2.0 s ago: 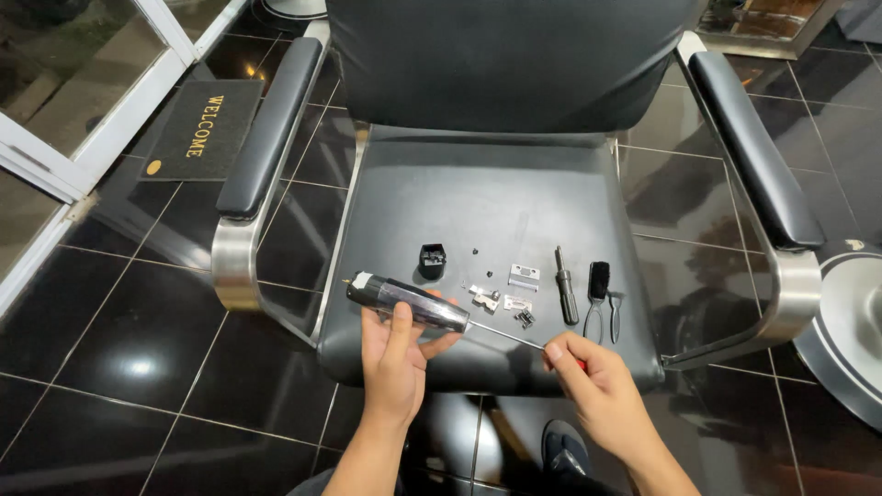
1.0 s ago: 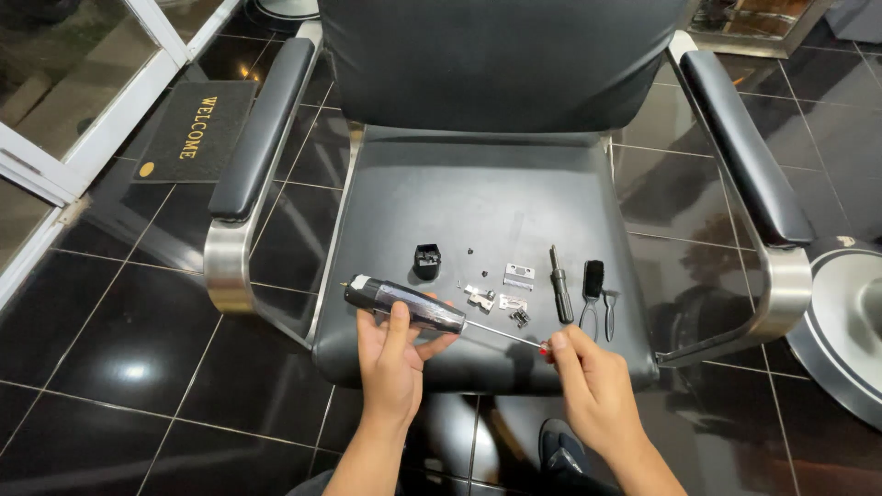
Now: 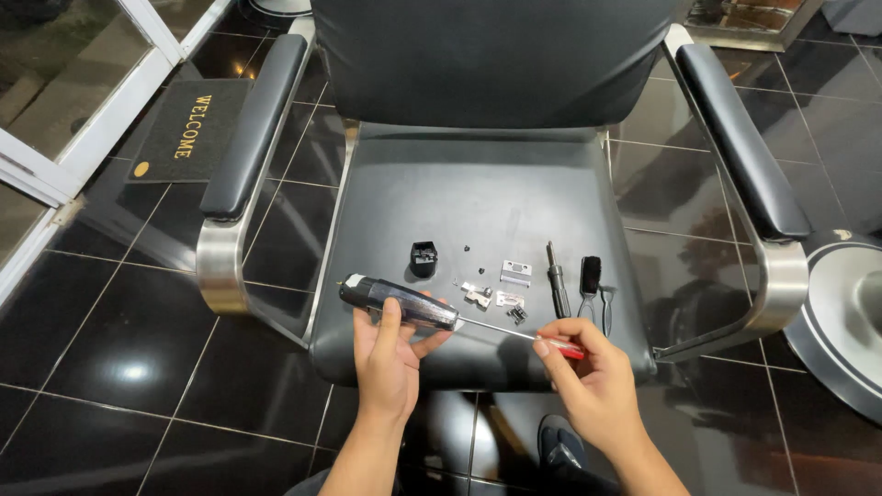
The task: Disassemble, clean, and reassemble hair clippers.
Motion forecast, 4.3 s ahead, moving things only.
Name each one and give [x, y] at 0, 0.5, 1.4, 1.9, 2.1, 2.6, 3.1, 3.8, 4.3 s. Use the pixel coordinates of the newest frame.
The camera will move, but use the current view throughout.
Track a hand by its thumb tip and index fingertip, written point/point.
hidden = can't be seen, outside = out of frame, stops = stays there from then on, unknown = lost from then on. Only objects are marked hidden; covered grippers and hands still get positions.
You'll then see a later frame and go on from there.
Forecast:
right hand: [541, 346]/[542, 337] [539, 355]/[542, 343] [557, 340]/[549, 346] [545, 345]/[545, 347] [542, 349]/[546, 345] [540, 351]/[548, 339] [537, 362]/[547, 351] stops

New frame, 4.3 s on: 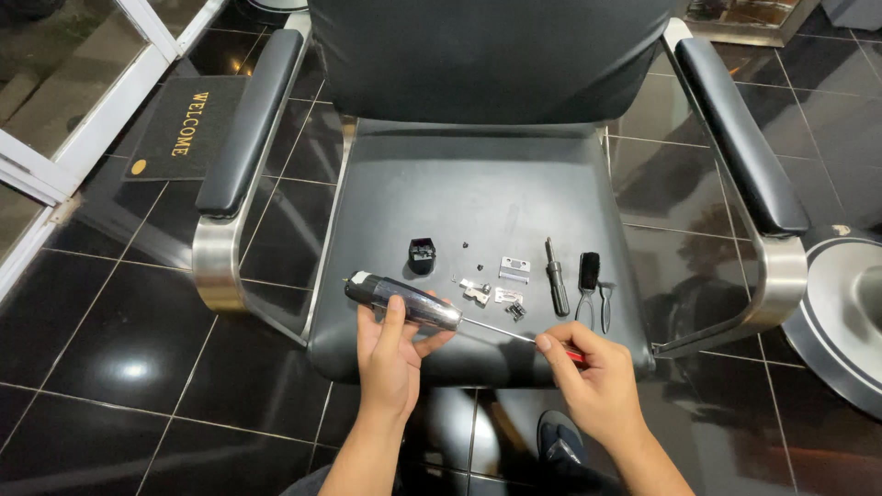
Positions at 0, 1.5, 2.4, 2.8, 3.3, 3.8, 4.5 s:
right hand: [542, 340]/[544, 347] [540, 346]/[545, 330] stops

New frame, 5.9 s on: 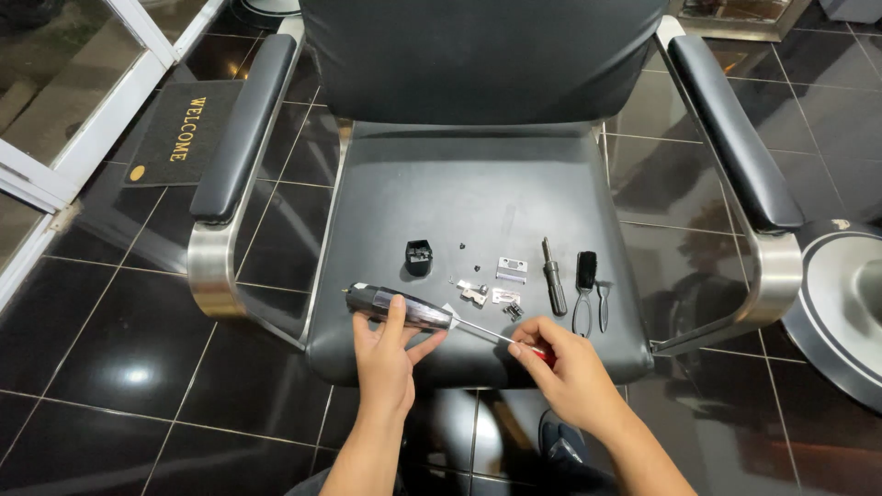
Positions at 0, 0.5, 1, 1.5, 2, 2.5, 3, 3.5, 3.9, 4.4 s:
black and chrome hair clipper body: [398, 307] [397, 308] [399, 308] [398, 308] [397, 309] [396, 307] [395, 304] [380, 310] [371, 321] [366, 322]
red-handled screwdriver: [510, 340] [507, 338] [508, 338] [507, 339] [506, 340] [504, 337] [503, 331] [470, 329] [453, 327] [442, 296]
left hand: [398, 299]/[391, 292] [397, 298]/[387, 297] [399, 298]/[389, 298] [398, 298]/[387, 298] [399, 298]/[388, 296] [402, 299]/[385, 296] [402, 297]/[379, 296] [376, 305]/[365, 303] [357, 309]/[370, 306] [358, 311]/[368, 308]
right hand: [515, 349]/[520, 343] [510, 350]/[519, 337] [522, 337]/[512, 335] [513, 348]/[514, 340] [509, 351]/[508, 336] [508, 346]/[511, 334] [508, 341]/[512, 329] [459, 328]/[467, 323] [453, 328]/[459, 324] [438, 300]/[447, 297]

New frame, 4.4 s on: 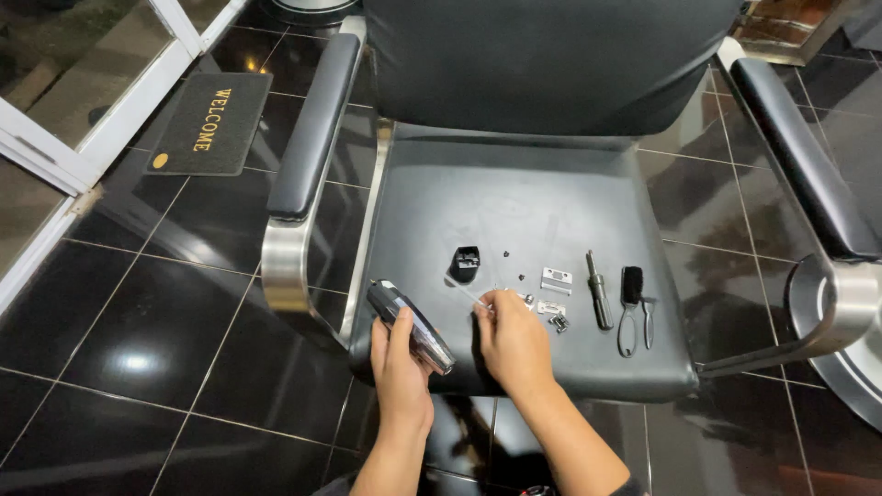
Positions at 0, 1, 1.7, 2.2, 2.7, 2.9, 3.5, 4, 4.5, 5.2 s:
black and chrome hair clipper body: [409, 325] [420, 320] [432, 305] [438, 302] [431, 302] stops
red-handled screwdriver: [482, 303] [525, 297] [547, 359] [558, 359] [549, 357] [549, 357] [546, 367] [545, 362] [545, 358] [550, 353]
left hand: [403, 313]/[410, 312] [410, 307]/[420, 308] [409, 305]/[441, 294] [418, 304]/[441, 292] [417, 303]/[428, 281] [418, 302]/[430, 286] [426, 304]/[432, 284] [427, 301]/[433, 290] [426, 300]/[430, 294] [420, 303]/[423, 288]
right hand: [479, 307]/[487, 304] [521, 311]/[532, 304] [554, 369]/[551, 358] [556, 367]/[555, 353] [549, 375]/[546, 349] [551, 375]/[542, 349] [551, 373]/[540, 366] [544, 376]/[535, 357] [549, 374]/[536, 345] [561, 360]/[562, 341]

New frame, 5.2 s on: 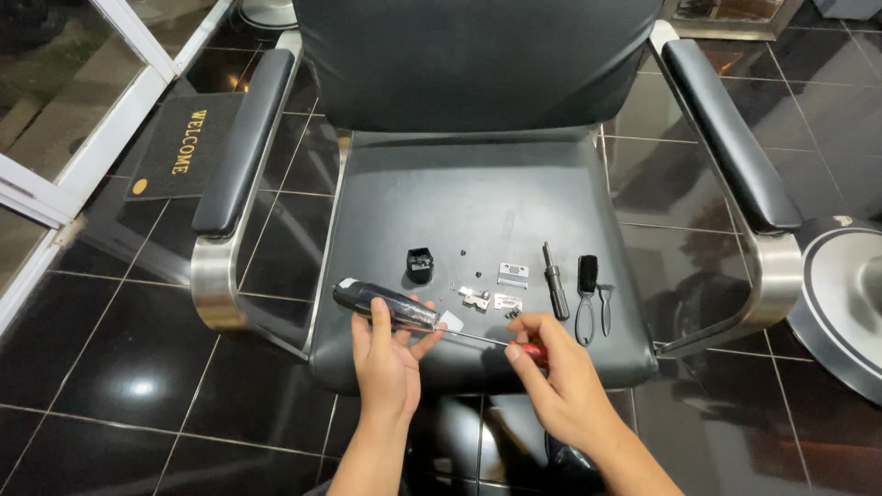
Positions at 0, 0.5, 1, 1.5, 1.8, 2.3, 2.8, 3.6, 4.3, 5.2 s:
right hand: [513, 350]/[516, 331] [513, 347]/[519, 351] [507, 356]/[517, 345] [516, 345]/[521, 351] [510, 349]/[518, 351] [507, 357]/[519, 345] [514, 348]/[521, 335] [508, 357]/[519, 347] [512, 352]/[520, 342] [513, 351]/[522, 340]

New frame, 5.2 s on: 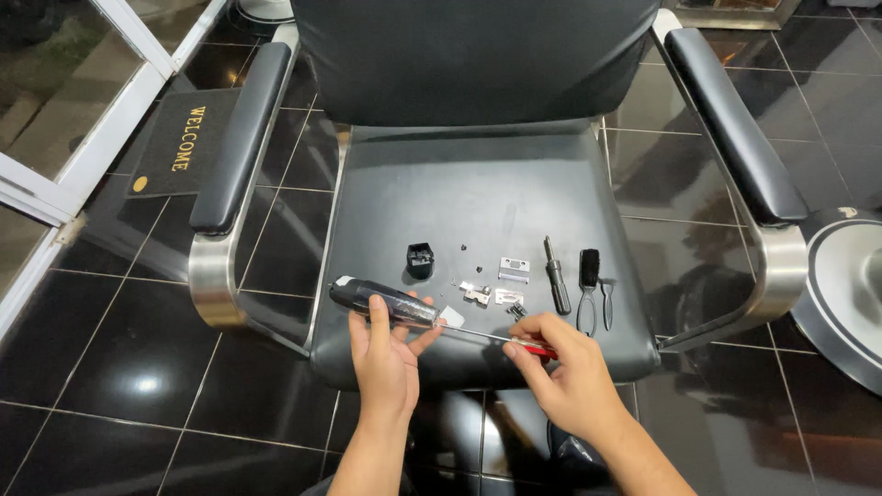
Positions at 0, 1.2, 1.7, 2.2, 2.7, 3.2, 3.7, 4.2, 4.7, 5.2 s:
right hand: [511, 347]/[520, 335] [512, 349]/[519, 337] [519, 339]/[520, 333] [513, 348]/[521, 335] [518, 339]/[520, 331] [510, 345]/[515, 330] [504, 342]/[509, 331] [504, 342]/[498, 332] stops

